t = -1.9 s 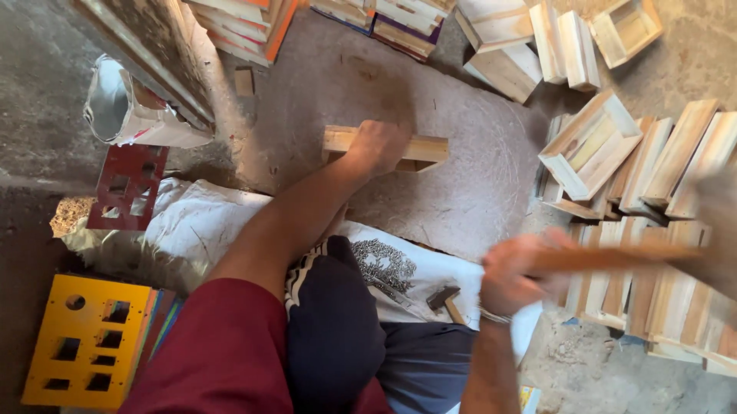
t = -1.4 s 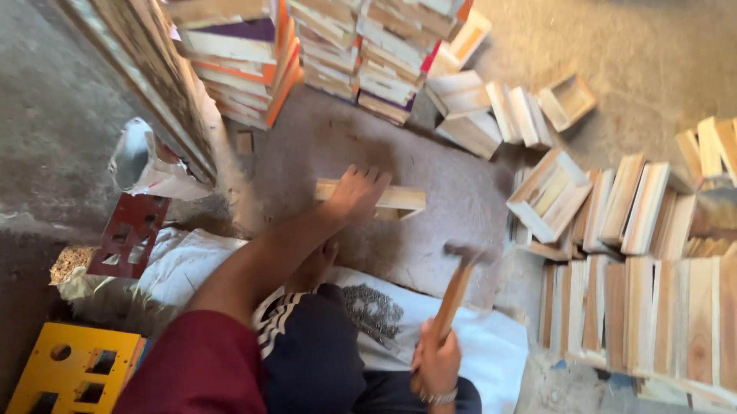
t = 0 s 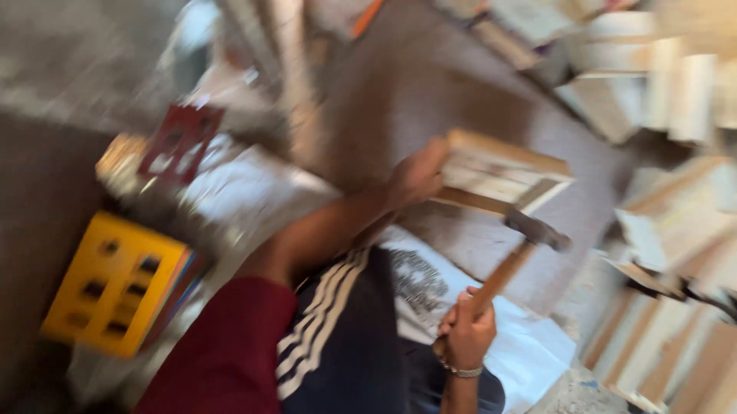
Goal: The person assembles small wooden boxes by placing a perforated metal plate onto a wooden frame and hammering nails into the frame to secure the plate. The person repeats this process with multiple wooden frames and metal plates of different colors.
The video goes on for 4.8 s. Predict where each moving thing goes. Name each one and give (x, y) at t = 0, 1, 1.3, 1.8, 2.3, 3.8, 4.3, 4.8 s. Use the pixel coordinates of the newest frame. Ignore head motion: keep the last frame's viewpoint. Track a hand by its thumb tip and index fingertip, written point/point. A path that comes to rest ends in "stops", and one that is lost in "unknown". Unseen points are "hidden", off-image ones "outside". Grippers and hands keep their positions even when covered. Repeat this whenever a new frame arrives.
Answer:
wooden box frame: (497, 175) (463, 187) (463, 187) (463, 187) (463, 187) (463, 187) hidden hidden
ball-peen hammer with wooden handle: (502, 274) (495, 293) (491, 288) (486, 297) (489, 305) stops
yellow perforated plate: hidden (98, 313) (193, 290) (473, 183) (480, 186) (465, 188) (473, 188) (476, 190)
left hand: (436, 171)/(443, 145) (159, 332)/(141, 326) (222, 330)/(206, 313) (455, 224)/(459, 214) (430, 174)/(424, 154) (433, 142)/(426, 139) (420, 165)/(411, 168) (432, 226)/(436, 218)
right hand: (466, 291)/(467, 288) (448, 294)/(446, 294) (450, 301)/(448, 300) (461, 310)/(498, 312) (466, 247)/(513, 224) (474, 248)/(502, 227) (479, 231)/(494, 223) (485, 286)/(519, 281)

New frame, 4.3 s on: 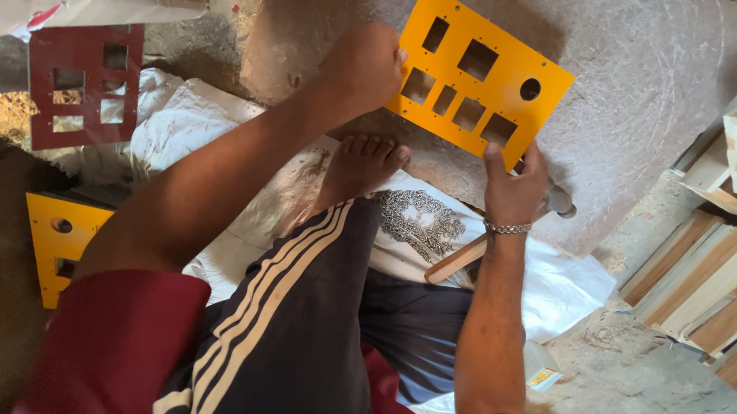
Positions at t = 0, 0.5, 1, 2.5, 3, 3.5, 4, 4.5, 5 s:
wooden box frame: hidden hidden hidden hidden hidden (470, 87) (467, 76) (486, 80) (503, 55)
ball-peen hammer with wooden handle: (495, 239) (495, 239) (495, 239) (495, 239) (495, 239) (495, 239) (495, 239) (502, 236) (465, 238)
yellow perforated plate: (479, 83) (482, 89) (482, 89) (479, 82) (469, 77) (468, 85) (576, 140) (632, 80) (632, 80)
left hand: (402, 54)/(391, 59) (417, 151)/(421, 139) (383, 22)/(379, 5) unknown
right hand: (490, 146)/(514, 129) (496, 217)/(544, 207) (490, 191)/(528, 179) (479, 172)/(515, 155) (479, 167)/(514, 149) (489, 173)/(509, 158) (576, 231)/(579, 220) (478, 245)/(478, 244) (456, 265)/(457, 261)

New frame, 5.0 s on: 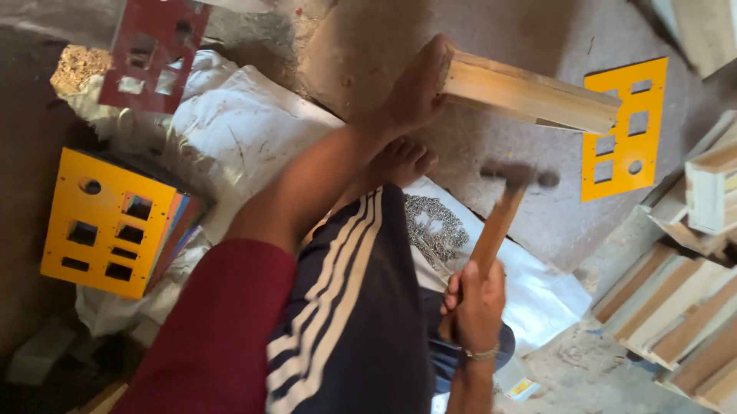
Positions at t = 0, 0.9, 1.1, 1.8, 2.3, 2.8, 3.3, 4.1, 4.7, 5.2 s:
wooden box frame: (524, 92) (522, 76) (511, 85) (491, 81) (487, 80) (482, 85) (499, 102) (484, 102) stops
ball-peen hammer with wooden handle: (493, 236) (473, 131) (492, 205) (617, 210) (497, 253) (481, 252) stops
yellow perforated plate: (623, 130) (623, 130) (623, 130) (623, 130) (623, 130) (623, 130) (629, 128) (494, 100) (486, 97) (486, 97)
left hand: (442, 90)/(445, 50) (443, 77)/(449, 49) (437, 79)/(442, 36) (411, 79)/(409, 30) (443, 62)/(432, 46) (440, 142)/(444, 125) (458, 136)/(461, 112) (459, 34)/(458, 17) (441, 30)/(434, 31) unknown
right hand: (477, 260)/(476, 258) (443, 182)/(460, 179) (454, 237)/(460, 235) (552, 239)/(556, 239) (477, 260)/(467, 257) (555, 214)/(572, 208) (583, 186)/(596, 186) (497, 179)/(510, 156) (494, 175)/(509, 152) (495, 172)/(509, 151)

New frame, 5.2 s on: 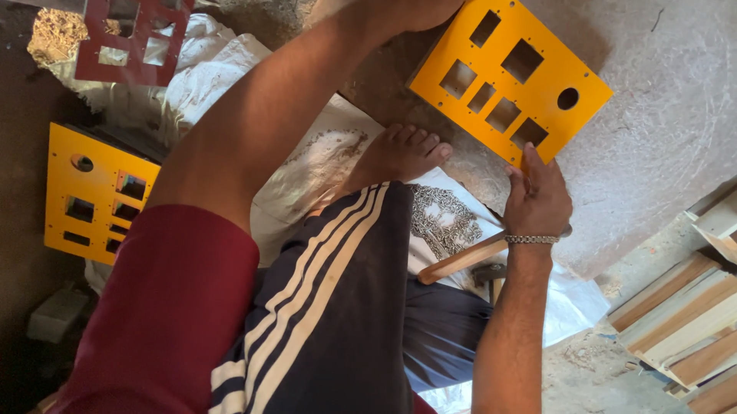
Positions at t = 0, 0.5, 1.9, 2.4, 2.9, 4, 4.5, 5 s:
ball-peen hammer with wooden handle: (486, 248) (486, 248) (486, 248) (486, 248) (486, 248) (486, 248) (494, 248) (504, 263)
yellow perforated plate: (510, 83) (520, 99) (515, 102) (506, 81) (494, 98) stops
right hand: (512, 170)/(530, 147) (514, 177)/(561, 162) (504, 181)/(556, 163) (503, 171)/(520, 149) (500, 208)/(551, 191) (475, 260)/(499, 253) (469, 256)/(475, 249) (497, 273)/(495, 249)

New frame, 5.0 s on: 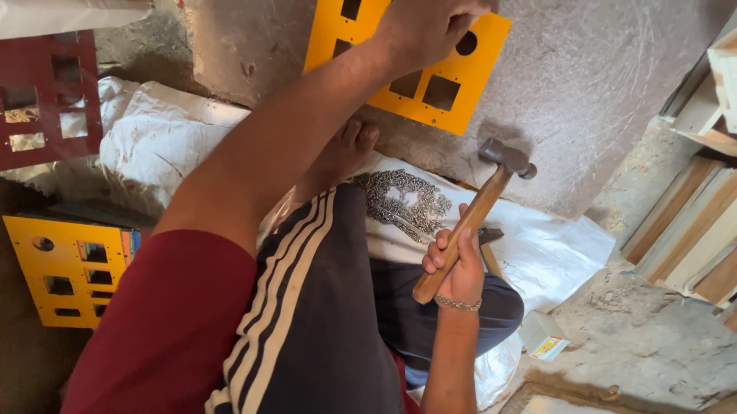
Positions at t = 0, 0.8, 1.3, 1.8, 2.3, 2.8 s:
ball-peen hammer with wooden handle: (474, 219) (499, 96) (515, 81) (579, 95) (541, 68) (488, 202)
left hand: (472, 12)/(477, 13) (475, 14)/outside (478, 16)/(472, 3) (462, 12)/outside (461, 2)/outside (469, 50)/(473, 18)
right hand: (468, 231)/(464, 208) (469, 148)/(512, 110) (476, 143)/(522, 103) (514, 161)/(564, 135) (484, 136)/(532, 109) (458, 223)/(501, 205)

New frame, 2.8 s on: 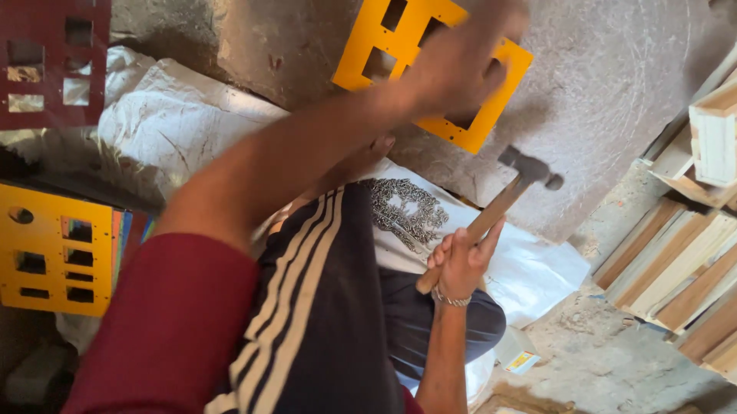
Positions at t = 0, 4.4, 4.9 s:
ball-peen hammer with wooden handle: (493, 214) (486, 62) (507, 48)
yellow perforated plate: (433, 66) hidden (451, 51)
right hand: (461, 231)/(503, 218) (454, 132)/(514, 85) (469, 131)/(523, 98)

